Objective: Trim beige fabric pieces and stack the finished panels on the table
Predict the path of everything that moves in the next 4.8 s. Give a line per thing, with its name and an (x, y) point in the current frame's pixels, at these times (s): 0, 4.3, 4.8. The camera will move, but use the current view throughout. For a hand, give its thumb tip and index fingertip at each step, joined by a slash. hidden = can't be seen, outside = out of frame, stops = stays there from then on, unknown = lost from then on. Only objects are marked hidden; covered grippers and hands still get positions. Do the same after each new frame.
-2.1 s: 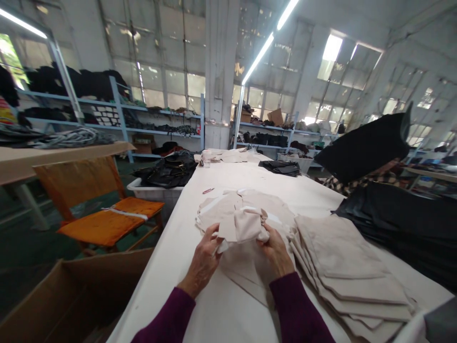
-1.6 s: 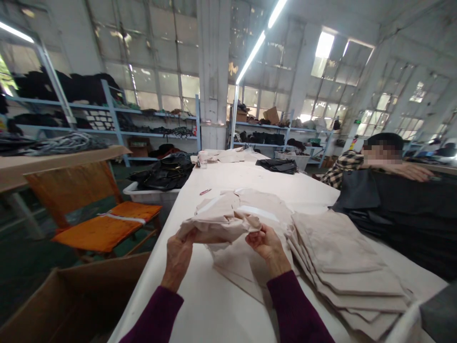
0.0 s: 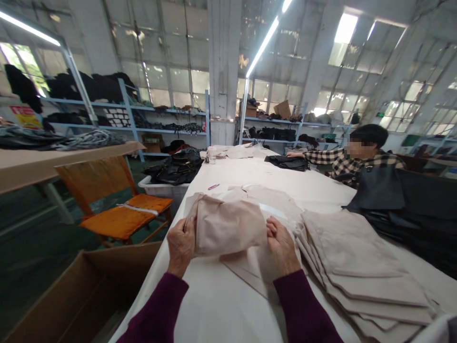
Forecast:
beige sewn fabric panel: (227, 227) (356, 259) (359, 257)
left hand: (192, 219)/(191, 229) (229, 243)/(226, 244) unknown

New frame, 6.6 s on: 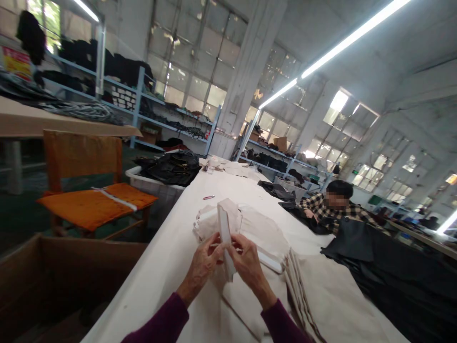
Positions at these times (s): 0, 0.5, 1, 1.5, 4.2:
beige sewn fabric panel: (228, 233) (228, 233) (227, 239) (232, 236) (234, 258)
left hand: (225, 242)/(226, 235) (220, 240)/(226, 243) (214, 247)/(215, 254) (220, 250)/(222, 251) (218, 256)/(222, 254)
right hand: (231, 242)/(227, 243) (219, 256)/(218, 244) (233, 261)/(229, 245) (224, 263)/(221, 245) (216, 284)/(220, 278)

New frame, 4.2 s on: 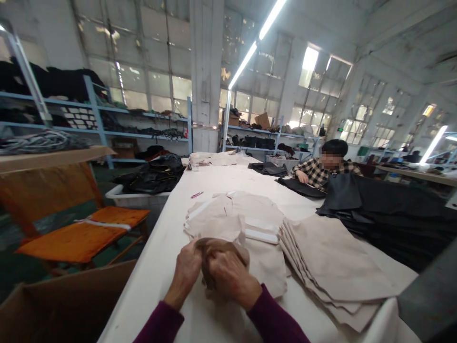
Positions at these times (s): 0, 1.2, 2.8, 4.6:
beige sewn fabric panel: (223, 244) (208, 245) (218, 233) (219, 235)
left hand: (205, 247)/(211, 244) (201, 234)/(207, 230) (208, 242)/(207, 239) (204, 243)/(205, 239)
right hand: (208, 274)/(211, 267) (218, 239)/(219, 225) (235, 223)/(226, 222) (214, 264)/(201, 255)

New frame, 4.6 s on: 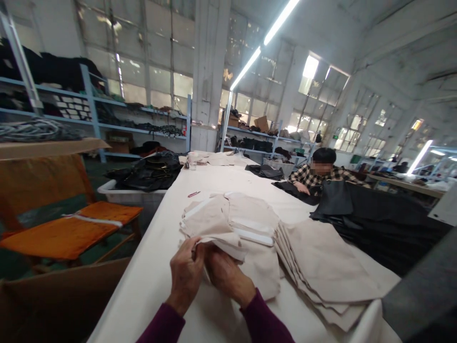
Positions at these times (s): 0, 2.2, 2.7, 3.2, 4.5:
beige sewn fabric panel: (216, 236) (278, 225) (232, 248) (239, 247) hidden
beige sewn fabric panel: (257, 267) (257, 267) (257, 267) (257, 267) (224, 279)
left hand: (201, 244)/(202, 240) (213, 247)/(217, 244) (203, 242)/(208, 238) (210, 244)/(210, 262) (202, 253)/(202, 247)
right hand: (210, 265)/(198, 255) (276, 232)/(277, 244) (272, 246)/(272, 256) (277, 242)/(278, 248) unknown

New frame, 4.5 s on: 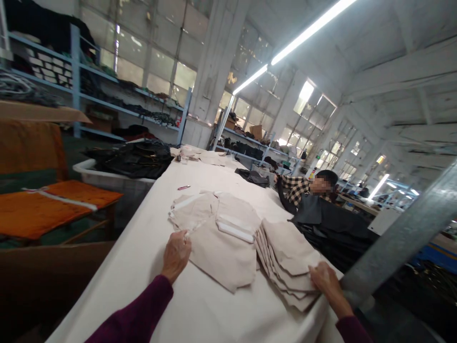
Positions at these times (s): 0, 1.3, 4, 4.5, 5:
beige sewn fabric panel: (218, 255) (190, 283) (205, 235) (215, 232) (211, 219)
left hand: (191, 240)/(192, 235) (185, 233)/(186, 238) (185, 229)/(185, 231) (201, 232)/(206, 231) (187, 232)/(190, 234)

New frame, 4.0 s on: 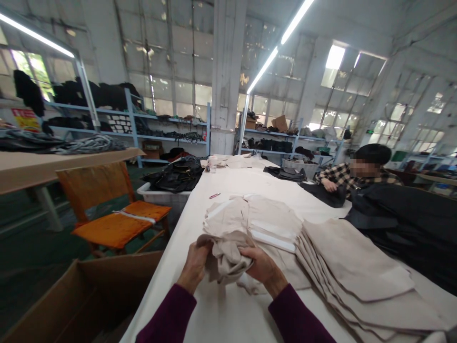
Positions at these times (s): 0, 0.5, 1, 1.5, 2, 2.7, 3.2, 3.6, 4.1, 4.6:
beige sewn fabric panel: (227, 255) (233, 256) (230, 238) (237, 236) (236, 231) (230, 232) (237, 250) (237, 233) (228, 242) (223, 234)
left hand: (215, 242)/(216, 243) (229, 245)/(236, 243) (217, 244)/(221, 246) (231, 249)/(234, 243) (221, 239)/(220, 240) (219, 238)/(215, 226) (231, 264)/(246, 253) (224, 247)/(227, 239) (205, 233)/(207, 231) (203, 229)/(203, 243)

